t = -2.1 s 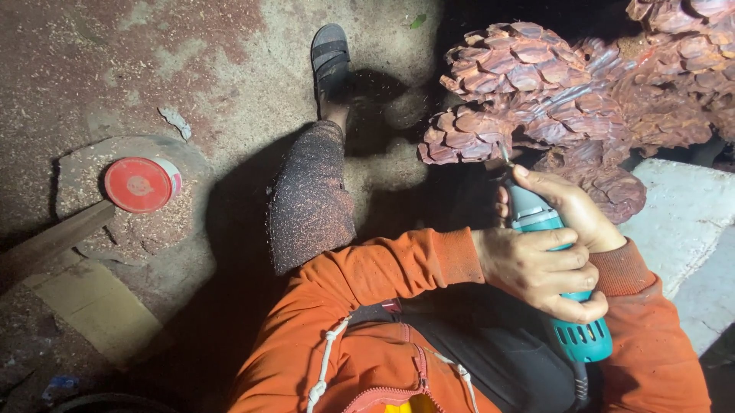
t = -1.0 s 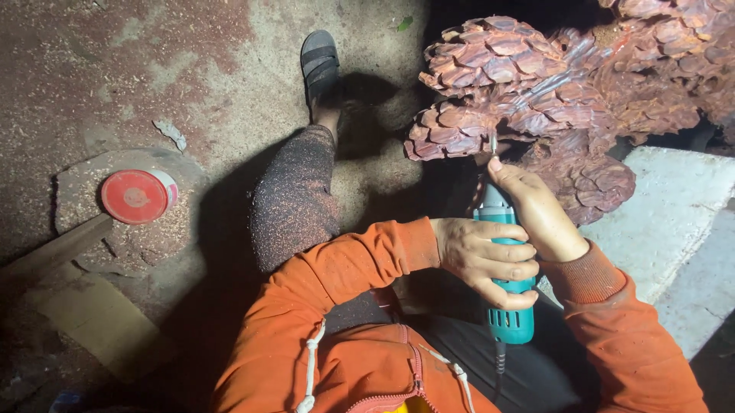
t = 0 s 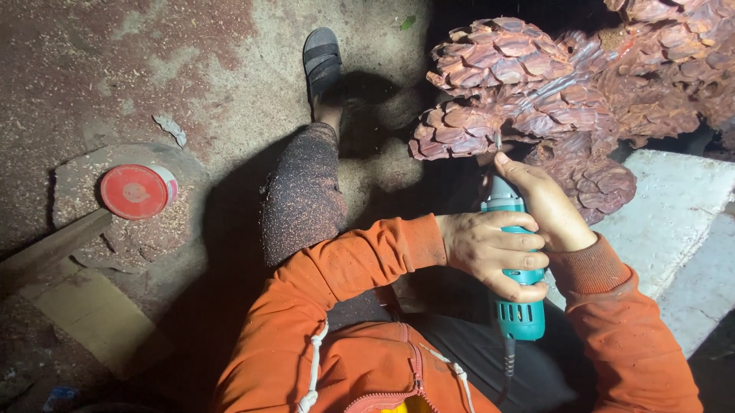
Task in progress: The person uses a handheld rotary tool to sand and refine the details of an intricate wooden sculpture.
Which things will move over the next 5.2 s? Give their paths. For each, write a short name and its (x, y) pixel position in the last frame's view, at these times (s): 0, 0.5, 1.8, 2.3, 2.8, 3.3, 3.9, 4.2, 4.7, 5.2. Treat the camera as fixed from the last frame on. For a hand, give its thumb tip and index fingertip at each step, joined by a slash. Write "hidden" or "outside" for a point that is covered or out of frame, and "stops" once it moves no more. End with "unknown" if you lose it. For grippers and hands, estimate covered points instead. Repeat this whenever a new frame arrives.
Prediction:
teal rotary tool: (511, 248) (512, 246) (479, 264) (479, 267) (442, 265) (422, 241) (421, 247) (420, 252) (427, 253) (426, 267)
left hand: (542, 279)/(543, 288) (545, 277)/(545, 286) (504, 293)/(508, 304) (502, 293)/(507, 308) (409, 233)/(442, 233) (427, 270)/(423, 190) (440, 276)/(413, 194) (442, 285)/(411, 202) (451, 298)/(422, 208) (460, 320)/(418, 219)
right hand: (498, 155)/(493, 179) (495, 151)/(487, 175) (479, 175)/(468, 194) (481, 180)/(472, 201) (474, 199)/(459, 209) (465, 194)/(450, 199) (447, 193)/(435, 197) (447, 190)/(433, 197) (472, 184)/(447, 192) (455, 183)/(432, 191)

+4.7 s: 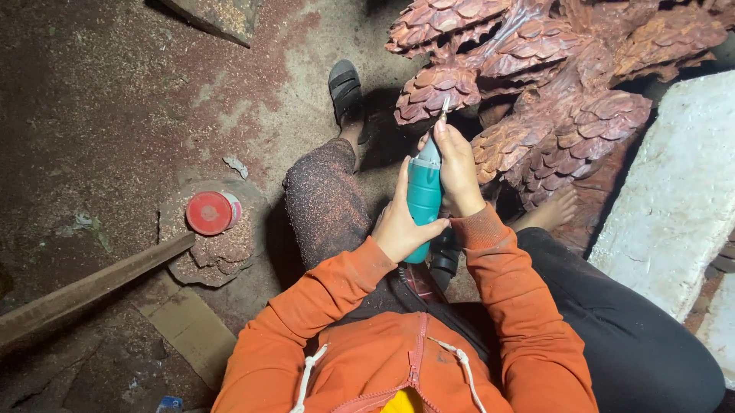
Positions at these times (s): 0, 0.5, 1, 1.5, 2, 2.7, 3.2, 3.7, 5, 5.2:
teal rotary tool: (424, 193) (421, 200) (425, 197) (411, 191) (463, 200) (529, 178) (528, 182) (526, 186) (441, 199) (443, 197)
left hand: (452, 224)/(410, 156) (453, 228)/(401, 156) (454, 227)/(418, 144) (437, 219)/(406, 138) (492, 212)/(434, 153) (553, 190)/(558, 178) (560, 183)/(496, 174) (556, 193)/(494, 180) (461, 205)/(431, 168) (461, 200)/(434, 165)
right hand: (443, 122)/(429, 139) (428, 125)/(417, 143) (445, 124)/(427, 127) (431, 118)/(416, 131) (445, 111)/(443, 135) (466, 106)/(477, 128) (464, 110)/(474, 132) (463, 114)/(471, 136) (439, 124)/(441, 140) (438, 120)/(438, 141)

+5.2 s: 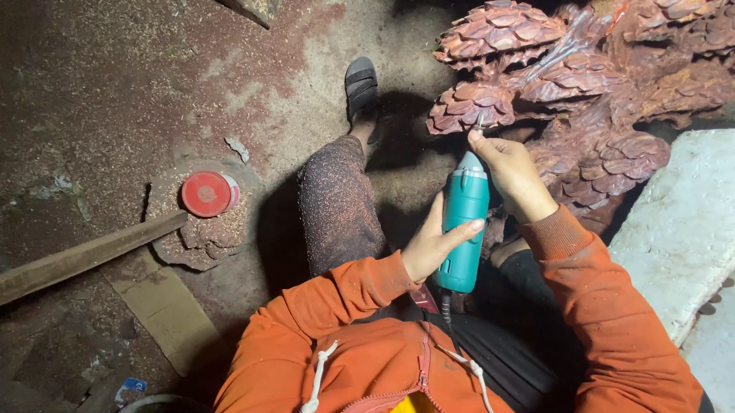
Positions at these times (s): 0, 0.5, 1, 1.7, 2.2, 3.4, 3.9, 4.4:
teal rotary tool: (466, 213) (442, 218) (445, 212) (448, 212) (451, 214) (428, 195) (426, 183) (426, 185)
left hand: (493, 222)/(461, 181) (471, 222)/(434, 189) (468, 222)/(432, 184) (467, 224)/(434, 186) (470, 222)/(435, 186) (440, 217)/(431, 159) (439, 207)/(434, 149) (438, 205)/(430, 148)
right hand: (472, 136)/(466, 156) (447, 146)/(447, 167) (453, 142)/(452, 163) (452, 142)/(452, 162) (455, 141)/(454, 162) (472, 144)/(457, 161) (476, 136)/(452, 145) (468, 135)/(449, 144)

